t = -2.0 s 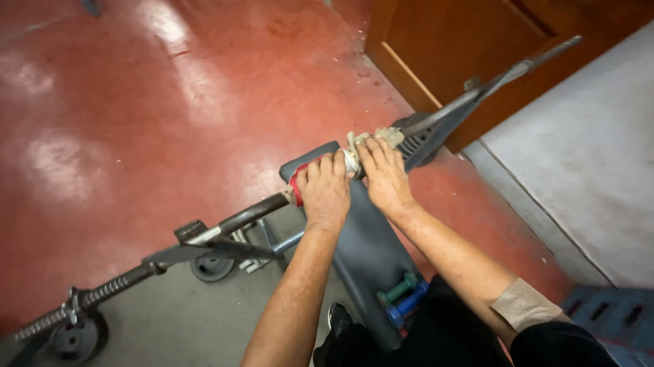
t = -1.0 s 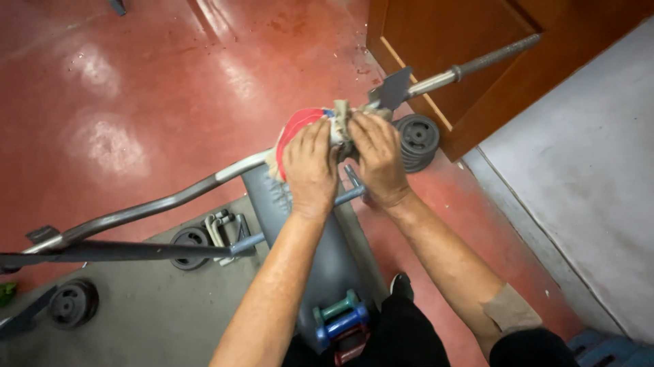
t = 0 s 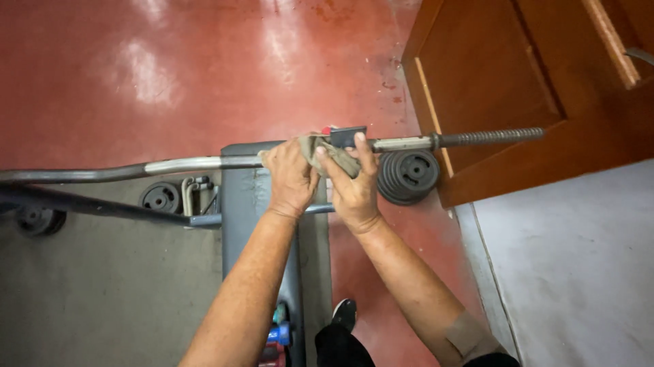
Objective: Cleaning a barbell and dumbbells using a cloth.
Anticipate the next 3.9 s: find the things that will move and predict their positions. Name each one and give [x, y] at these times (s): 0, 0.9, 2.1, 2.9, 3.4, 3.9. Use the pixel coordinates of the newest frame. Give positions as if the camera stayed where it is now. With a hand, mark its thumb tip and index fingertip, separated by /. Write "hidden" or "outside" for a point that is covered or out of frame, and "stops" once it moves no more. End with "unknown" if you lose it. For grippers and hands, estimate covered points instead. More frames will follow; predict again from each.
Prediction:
red, white and blue patchwork cloth: [290, 151] [297, 151] [403, 129] [395, 151] [408, 126] [415, 122]
khaki rag: [333, 156] [341, 164] [481, 117] [465, 126] [452, 128] [455, 127]
left hand: [319, 162]/[318, 140] [325, 165]/[319, 140] [435, 146]/[434, 125] [414, 121]/[406, 128] [429, 162]/[431, 136] [426, 125]/[416, 98]
right hand: [332, 166]/[320, 152] [339, 169]/[325, 160] [461, 138]/[457, 112] [455, 126]/[461, 115] [448, 121]/[453, 120] [446, 121]/[450, 115]

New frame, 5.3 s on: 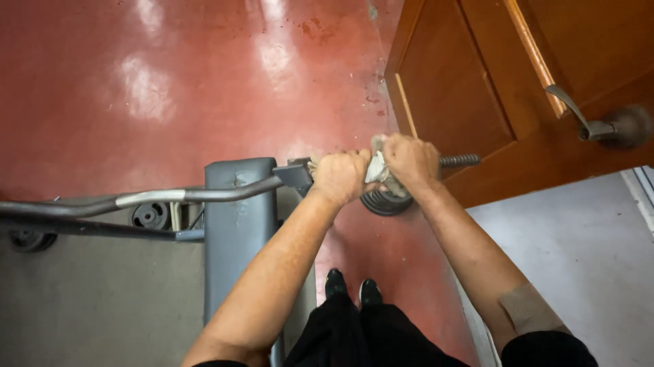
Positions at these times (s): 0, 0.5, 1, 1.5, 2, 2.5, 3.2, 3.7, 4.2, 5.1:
red, white and blue patchwork cloth: [358, 168] [359, 170] [360, 170] [366, 167] [394, 164] [410, 161] [430, 176] [414, 143] [421, 146] [584, 99]
khaki rag: [396, 163] [412, 163] [403, 160] [421, 152] [436, 130] [442, 127] [521, 127] [447, 138] [602, 107] [633, 108]
left hand: [383, 191]/[361, 163] [374, 188]/[363, 161] [377, 190]/[366, 161] [385, 202]/[395, 158] [419, 187]/[422, 148] [433, 196]/[442, 153] [454, 135]/[430, 150] [441, 167]/[447, 127] [448, 171]/[454, 135] [579, 153]/[614, 110]
right hand: [390, 140]/[396, 151] [386, 158]/[394, 155] [389, 151]/[396, 153] [411, 163]/[419, 143] [442, 134]/[445, 134] [451, 134]/[452, 130] [553, 134]/[543, 121] [457, 130]/[450, 132] [601, 120]/[608, 92] [603, 144]/[620, 131]

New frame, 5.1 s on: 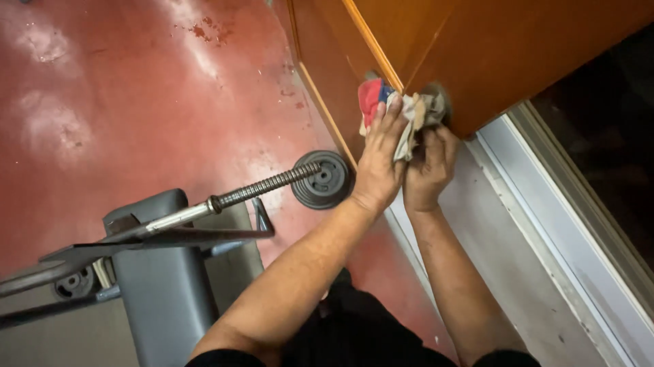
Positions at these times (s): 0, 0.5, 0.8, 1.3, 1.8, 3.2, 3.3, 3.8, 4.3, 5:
red, white and blue patchwork cloth: [384, 110] [387, 118] [375, 129] [375, 119] [375, 137] [203, 218] [198, 225] [191, 217] [199, 221] [211, 205]
khaki rag: [429, 110] [426, 120] [416, 126] [391, 111] [388, 127] [279, 206] [264, 213] [255, 207] [272, 229] [279, 202]
left hand: [398, 158]/[406, 118] [403, 136]/[383, 109] [372, 127]/[386, 123] [367, 112]/[387, 105] [378, 142]/[397, 137] [228, 240]/[217, 207] [218, 249]/[207, 215] [219, 255]/[220, 221] [222, 237]/[227, 205] [240, 219]/[244, 185]
right hand: [418, 145]/[424, 133] [415, 158]/[419, 139] [422, 155]/[420, 135] [401, 138]/[389, 117] [402, 121]/[394, 109] [262, 213]/[254, 198] [263, 207]/[254, 191] [261, 211]/[249, 196] [285, 234]/[271, 220] [288, 211]/[284, 197]

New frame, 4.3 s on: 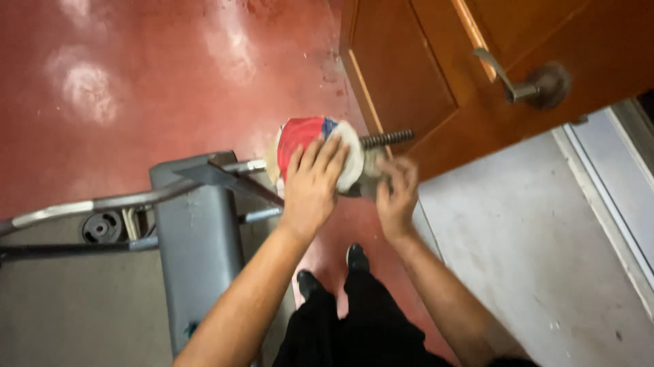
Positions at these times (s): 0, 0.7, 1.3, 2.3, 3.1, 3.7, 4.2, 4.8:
red, white and blue patchwork cloth: [315, 151] [322, 138] [311, 145] [301, 178] [285, 177] [263, 191] [264, 196] [193, 183]
khaki rag: [374, 171] [380, 146] [355, 140] [318, 146] [315, 149] [287, 158] [276, 163] [255, 129]
left hand: [334, 170]/[346, 136] [347, 157]/[360, 119] [332, 187]/[338, 161] [277, 168]/[293, 151] [259, 173]/[271, 153] [253, 184]/[265, 170] [252, 184]/[263, 172] [208, 205]/[206, 184]
right hand: [384, 178]/[377, 161] [387, 156]/[388, 141] [369, 161]/[358, 141] [309, 136]/[314, 128] [313, 140]/[311, 130] [263, 166]/[244, 157] [264, 170]/[246, 160] [265, 135]/[267, 104]

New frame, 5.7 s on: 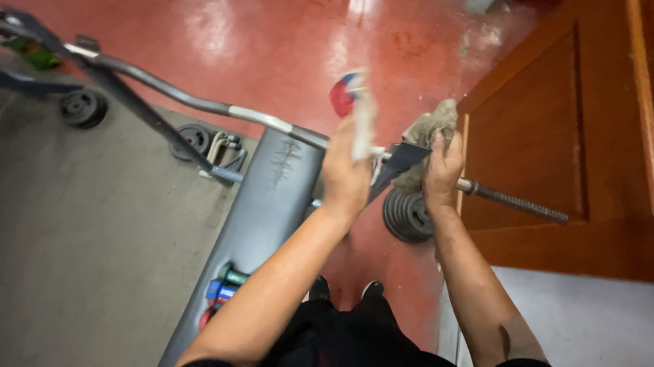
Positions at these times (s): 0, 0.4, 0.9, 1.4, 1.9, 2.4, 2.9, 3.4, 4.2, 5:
red, white and blue patchwork cloth: [354, 107] [367, 149] [355, 151] [376, 192] [376, 182] [378, 181] [376, 182] [378, 168] [369, 204] [358, 217]
khaki rag: [427, 138] [419, 140] [417, 135] [417, 133] [411, 135] [411, 130] [426, 142] [383, 201] [375, 225] [378, 224]
left hand: [355, 146]/[349, 121] [365, 191]/[379, 158] [369, 182]/[366, 152] [380, 206]/[386, 196] [376, 187]/[362, 175] [357, 190]/[371, 172] [400, 189]/[380, 173] [364, 203]/[374, 203] [362, 217]/[372, 197] [357, 219]/[362, 209]
right hand: [439, 135]/[435, 131] [423, 137]/[424, 139] [420, 135]/[422, 133] [420, 131]/[422, 132] [414, 134]/[420, 135] [418, 133]/[423, 122] [432, 152]/[431, 145] [392, 211]/[405, 204] [376, 227]/[380, 222] [373, 231]/[373, 220]

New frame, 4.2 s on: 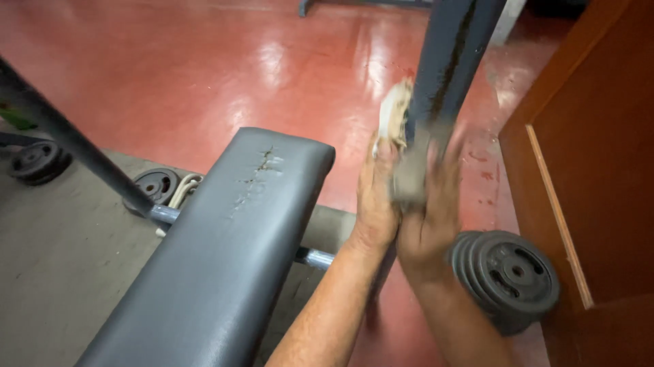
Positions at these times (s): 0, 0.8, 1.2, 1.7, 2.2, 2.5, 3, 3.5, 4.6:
red, white and blue patchwork cloth: [393, 117] [378, 227] [377, 227] [377, 235] [375, 251] [363, 251] [360, 255] [371, 272] [226, 248]
khaki rag: [419, 168] [419, 239] [413, 238] [409, 239] [399, 262] [405, 250] [404, 249] [409, 262] [281, 200]
left hand: [380, 144]/[398, 116] [376, 225]/[384, 214] [376, 225]/[373, 208] [373, 228]/[369, 208] [370, 242]/[368, 224] [367, 254]/[365, 244] [371, 261]/[370, 250] [370, 272]/[374, 260] [269, 239]/[250, 215]
right hand: [421, 181]/[433, 143] [412, 253]/[408, 235] [411, 247]/[403, 235] [409, 244]/[398, 237] [400, 257]/[390, 251] [399, 248]/[394, 239] [396, 259]/[393, 251] [397, 273]/[409, 254] [277, 211]/[274, 192]

